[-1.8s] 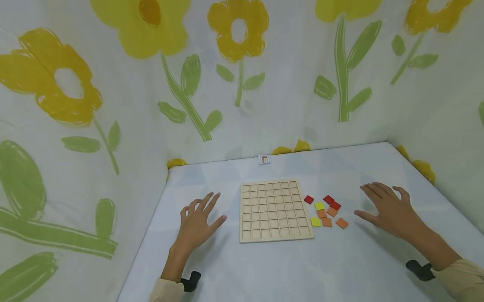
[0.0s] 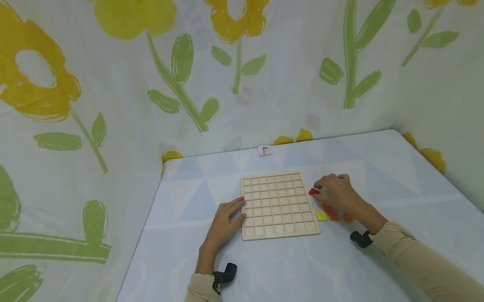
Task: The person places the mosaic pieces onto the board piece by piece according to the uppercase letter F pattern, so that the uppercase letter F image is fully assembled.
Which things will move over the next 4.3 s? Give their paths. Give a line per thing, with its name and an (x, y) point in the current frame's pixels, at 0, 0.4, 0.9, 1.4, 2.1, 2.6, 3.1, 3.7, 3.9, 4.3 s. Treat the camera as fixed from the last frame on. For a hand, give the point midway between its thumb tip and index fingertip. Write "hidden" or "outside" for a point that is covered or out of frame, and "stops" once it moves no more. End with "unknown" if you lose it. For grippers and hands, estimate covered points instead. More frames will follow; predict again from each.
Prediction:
red square tile: (313, 192) (314, 191) (314, 185) (305, 183) (291, 183) (284, 183) (275, 183) (268, 183) (266, 184) (263, 186)
right hand: (315, 194) (316, 193) (314, 188) (306, 186) (292, 186) (284, 185) (276, 186) (267, 186) (265, 186) (263, 188)

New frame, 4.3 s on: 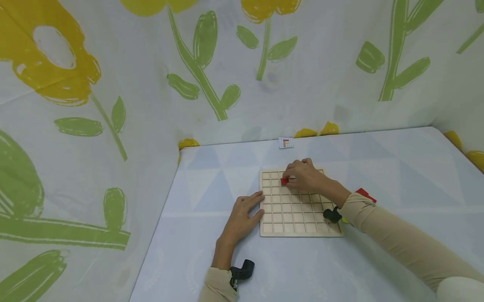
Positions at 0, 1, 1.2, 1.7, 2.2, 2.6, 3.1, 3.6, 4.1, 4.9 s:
red square tile: hidden hidden hidden hidden hidden hidden (363, 193) (363, 193) (360, 192) (355, 186)
right hand: (284, 184) (290, 183) (298, 183) (321, 185) (340, 189) (351, 191) (361, 193) (364, 194) (361, 193) (358, 190)

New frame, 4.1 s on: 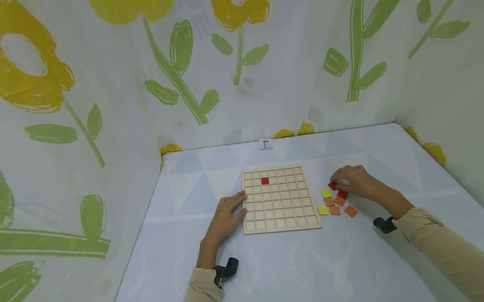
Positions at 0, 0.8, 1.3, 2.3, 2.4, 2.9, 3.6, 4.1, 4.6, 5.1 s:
red square tile: (334, 185) (328, 181) (317, 177) (297, 174) (296, 174) (288, 175) (279, 177) (274, 179) stops
right hand: (334, 187) (331, 184) (318, 181) (299, 177) (297, 177) (289, 178) (280, 181) (275, 182) stops

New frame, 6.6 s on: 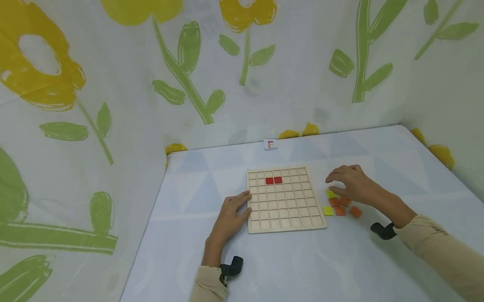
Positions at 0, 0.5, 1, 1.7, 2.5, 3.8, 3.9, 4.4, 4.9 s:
red square tile: hidden (347, 194) (346, 192) (345, 194) (345, 191) (317, 174) (314, 174) (303, 174) (291, 175)
right hand: (329, 188) (344, 197) (349, 196) (347, 194) (345, 195) (317, 178) (315, 177) (303, 177) (292, 178)

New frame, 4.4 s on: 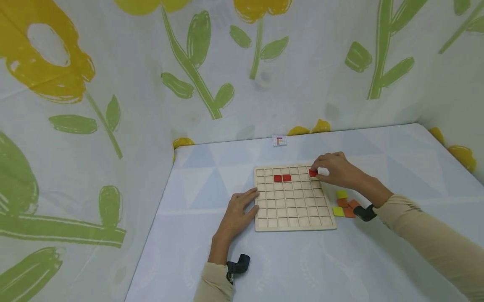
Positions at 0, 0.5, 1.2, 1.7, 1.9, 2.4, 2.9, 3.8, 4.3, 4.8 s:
red square tile: (313, 173) (301, 174) (296, 177) stops
right hand: (314, 176) (301, 177) (296, 179) (297, 178) (302, 178) (324, 183) (348, 196) (367, 216) (369, 218) (368, 214)

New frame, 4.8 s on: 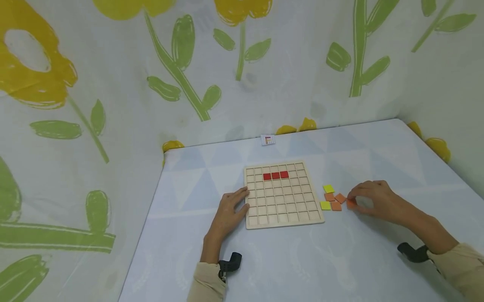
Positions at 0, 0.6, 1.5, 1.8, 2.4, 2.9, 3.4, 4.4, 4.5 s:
orange square tile: (352, 203) (337, 192) (313, 181) (306, 179) (291, 178) (277, 180) (270, 183) stops
right hand: (351, 207) (336, 198) (313, 185) (306, 183) (290, 183) (276, 184) (269, 186) stops

